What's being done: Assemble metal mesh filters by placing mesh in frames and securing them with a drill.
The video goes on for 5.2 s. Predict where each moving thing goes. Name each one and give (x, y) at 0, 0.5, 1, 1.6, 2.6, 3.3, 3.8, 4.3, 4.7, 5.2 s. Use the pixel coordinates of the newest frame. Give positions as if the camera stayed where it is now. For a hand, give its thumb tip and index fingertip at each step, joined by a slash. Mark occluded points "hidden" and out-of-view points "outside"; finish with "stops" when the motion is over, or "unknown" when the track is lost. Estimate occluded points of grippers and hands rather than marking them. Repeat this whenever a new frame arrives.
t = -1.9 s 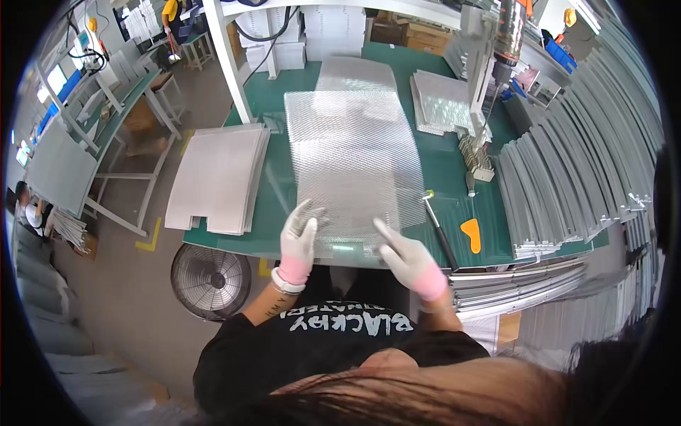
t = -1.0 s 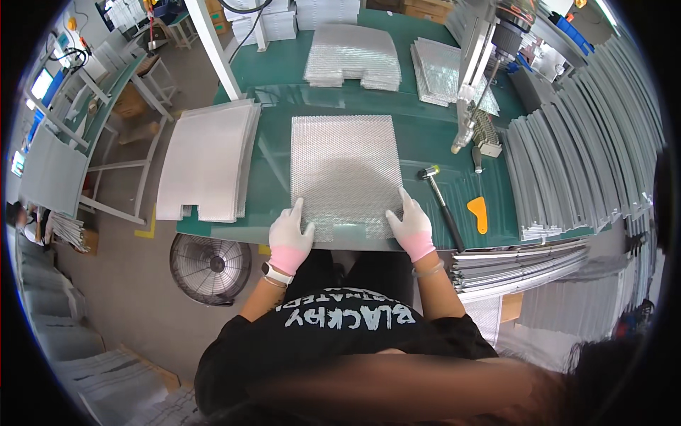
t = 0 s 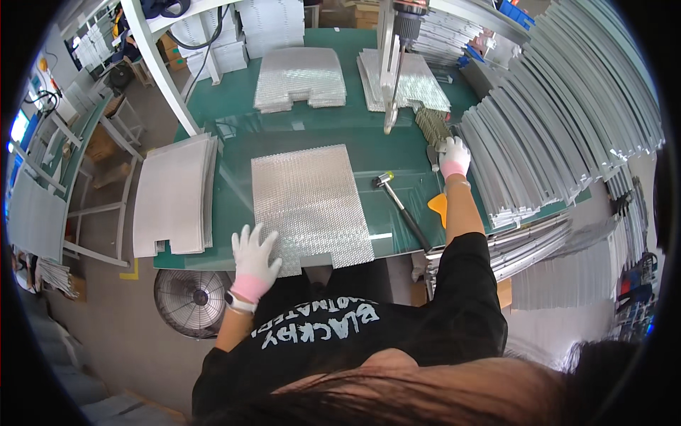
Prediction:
layered metal mesh sheets: (310, 208) (306, 209) (309, 213) (310, 213) (323, 233) (317, 191) (317, 191) (317, 191) (317, 191) (307, 169)
small olive-grey latch: hidden (386, 224) (322, 276) (324, 275) (356, 291) (319, 236) (319, 236) (319, 236) (319, 236) (297, 212)
bendable aluminum frame strip: hidden hidden hidden hidden hidden (432, 297) (395, 268) (434, 296) (380, 269) (364, 249)
left hand: (282, 265)/(281, 241) (292, 269)/(302, 270) (300, 272)/(310, 272) (313, 271)/(322, 273) (352, 276)/(363, 254) (341, 302)/(351, 292) (297, 255)/(312, 255) (250, 259)/(275, 272) (309, 284)/(297, 260) (342, 207)/(355, 202)
right hand: (448, 147)/(449, 138) (381, 222)/(381, 219) (332, 273)/(325, 271) (346, 264)/(343, 269) (365, 272)/(362, 269) (424, 260)/(420, 255) (338, 298)/(327, 287) (517, 220)/(506, 221) (376, 207)/(372, 207) (365, 247)/(369, 222)

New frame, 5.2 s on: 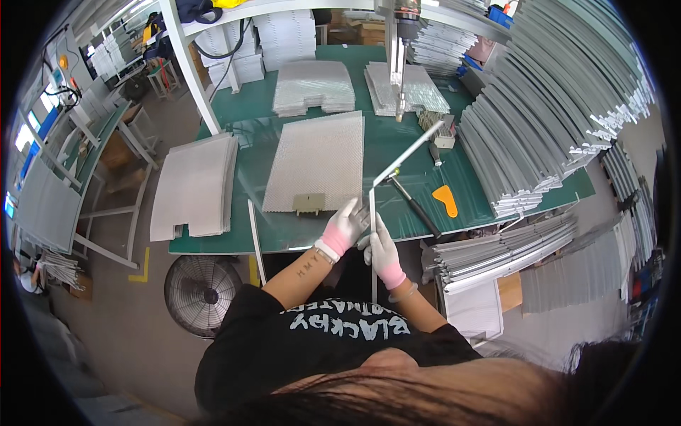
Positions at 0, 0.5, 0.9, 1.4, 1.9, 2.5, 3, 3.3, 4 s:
layered metal mesh sheets: (319, 163) (313, 154) (313, 159) (301, 159) (300, 168) (290, 136) (260, 150) (257, 147) (321, 51)
small olive-grey latch: (310, 202) (309, 191) (313, 196) (311, 197) (315, 201) (317, 218) (288, 230) (286, 231) (322, 134)
bendable aluminum frame strip: (373, 236) (370, 229) (372, 228) (378, 220) (381, 231) (392, 251) (372, 256) (373, 257) (391, 187)
left hand: (352, 198)/(364, 195) (354, 183)/(362, 183) (358, 187)/(371, 190) (288, 212)/(283, 202) (265, 214)/(261, 195) (250, 242)/(253, 222) (227, 259)/(223, 242) (225, 252)/(220, 229) (258, 139)/(254, 131)
right hand: (374, 234)/(377, 212) (370, 223)/(370, 206) (370, 212)/(371, 193) (352, 178)/(356, 170) (362, 186)/(365, 192) (384, 207)/(410, 163) (361, 209)/(392, 161) (362, 206)/(387, 156) (390, 127)/(403, 141)

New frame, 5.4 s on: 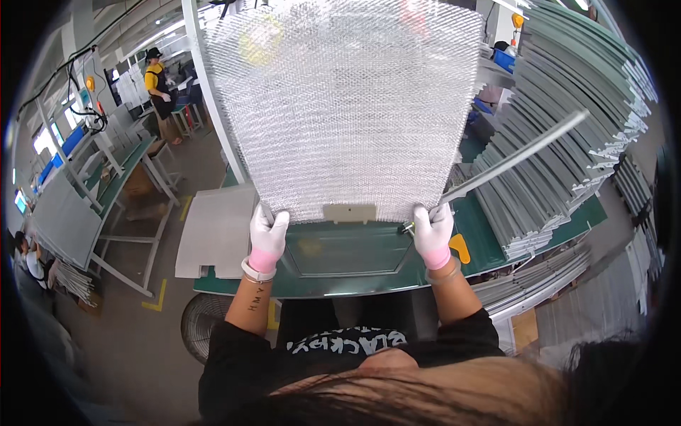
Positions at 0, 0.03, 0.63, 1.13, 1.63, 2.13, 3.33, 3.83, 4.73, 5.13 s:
layered metal mesh sheets: (345, 117) (344, 119) (346, 131) (350, 168) (350, 239) (345, 228) (350, 223) (352, 285) (345, 222) (344, 216)
small olive-grey latch: (349, 213) (349, 215) (352, 225) (348, 241) (348, 276) hidden hidden (347, 249) (344, 252) (344, 255)
bendable aluminum frame strip: (412, 243) (412, 243) (415, 249) (410, 252) (423, 251) (409, 233) (410, 215) (411, 256) (411, 216) (408, 208)
left hand: (284, 214)/(278, 193) (285, 217)/(280, 196) (283, 211)/(282, 195) (287, 229)/(284, 214) (304, 268)/(305, 260) (274, 225)/(276, 215) (290, 233)/(285, 236) (298, 295)/(310, 291) (278, 210)/(276, 201) (279, 193)/(274, 183)
right hand: (415, 205)/(424, 211) (414, 207)/(424, 214) (420, 200)/(425, 207) (414, 227)/(414, 215) (396, 268)/(398, 257) (423, 210)/(422, 203) (418, 202)/(414, 204) (437, 298)/(432, 289) (375, 251)/(422, 216) (383, 244)/(412, 215)

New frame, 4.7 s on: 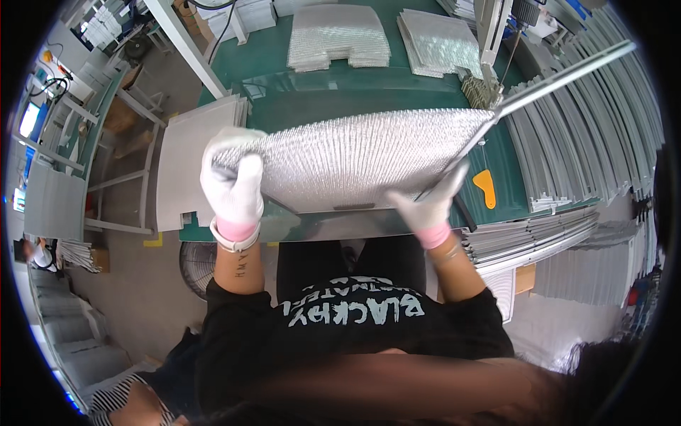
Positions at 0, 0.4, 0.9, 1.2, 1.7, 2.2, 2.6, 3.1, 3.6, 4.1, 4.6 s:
layered metal mesh sheets: (356, 162) (353, 147) (364, 218) (368, 270) (369, 278) (362, 277) (364, 200) (361, 218) (365, 272) (365, 270) (358, 247)
bendable aluminum frame strip: (452, 165) (444, 146) (459, 203) (444, 231) (444, 238) (439, 235) (472, 176) (468, 200) (438, 229) (437, 227) (436, 211)
left hand: (255, 156)/(251, 143) (257, 123)/(248, 110) (269, 247)/(271, 242) (279, 320)/(298, 317) (287, 224)/(305, 215) (383, 213)/(396, 198) (248, 235)/(261, 215) (276, 252)/(281, 243) (309, 241)/(326, 218) (308, 233)/(320, 214) (299, 232)/(307, 215)
right hand: (392, 189)/(460, 158) (401, 177)/(440, 144) (484, 210)/(476, 195) (482, 318)/(470, 287) (463, 318)/(461, 299) (464, 302)/(464, 283) (455, 166)/(453, 170) (468, 205)/(455, 196) (451, 285)/(454, 273) (460, 286)/(458, 267) (476, 243)/(460, 224)

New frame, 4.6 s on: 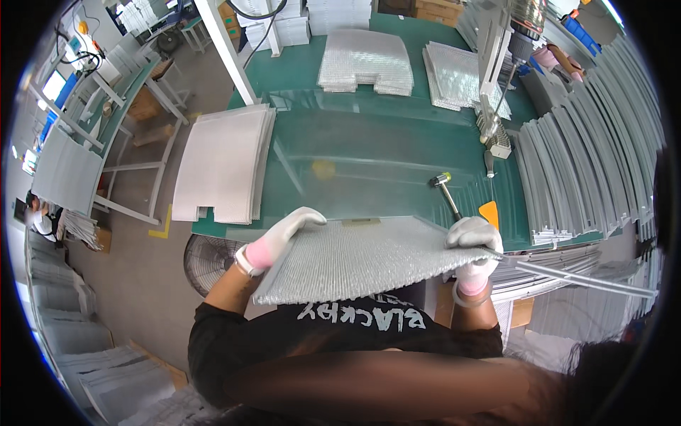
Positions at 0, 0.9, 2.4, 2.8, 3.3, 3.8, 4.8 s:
layered metal mesh sheets: (367, 258) (366, 176) (349, 185) (358, 170) (329, 162) (360, 150) (356, 147)
small olive-grey latch: (361, 223) (361, 223) (342, 238) (350, 226) (323, 179) (300, 135) (296, 132)
bendable aluminum frame strip: (442, 230) (448, 190) (431, 218) (445, 183) (325, 140) (362, 111) (356, 112)
black-handled mallet: (451, 204) (451, 204) (451, 204) (451, 204) (492, 211) (503, 203) (463, 212)
left hand: (311, 240)/(321, 225) (285, 160)/(282, 142) (280, 141)/(262, 118) (265, 124)/(253, 106) (438, 189)/(460, 190) (462, 173)/(465, 131) (464, 170)/(440, 169)
right hand: (476, 258)/(463, 242) (455, 157)/(488, 112) (395, 160)/(342, 133) (464, 170)/(478, 141) (483, 227)/(486, 212) (515, 232)/(524, 196) (497, 153)/(523, 124)

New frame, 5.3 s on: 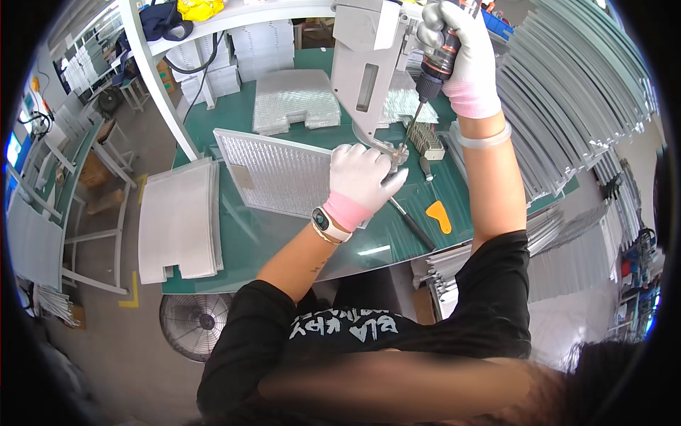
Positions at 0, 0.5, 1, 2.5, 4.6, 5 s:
layered metal mesh sheets: (295, 179) (292, 175) (286, 175) (318, 269) (349, 293) (312, 247)
small olive-grey latch: (243, 177) (243, 174) (249, 167) (302, 234) hidden (313, 196)
bendable aluminum frame strip: (289, 143) (288, 145) (266, 135) (368, 261) (370, 274) (370, 238)
orange and black drill with screw feeder: (444, 48) (415, 64) (402, 43) (435, 90) (383, 172) (454, 17)
left hand: (399, 174)/(387, 168) (397, 176)/(390, 168) (397, 177)/(387, 176) (288, 240)/(281, 223) (345, 279)/(337, 270) (307, 195)/(292, 193)
right hand: (442, 3)/(439, 1) (422, 50)/(396, 48) (420, 59)/(351, 28) (450, 40)/(410, 16) (400, 170)/(361, 126) (433, 19)/outside

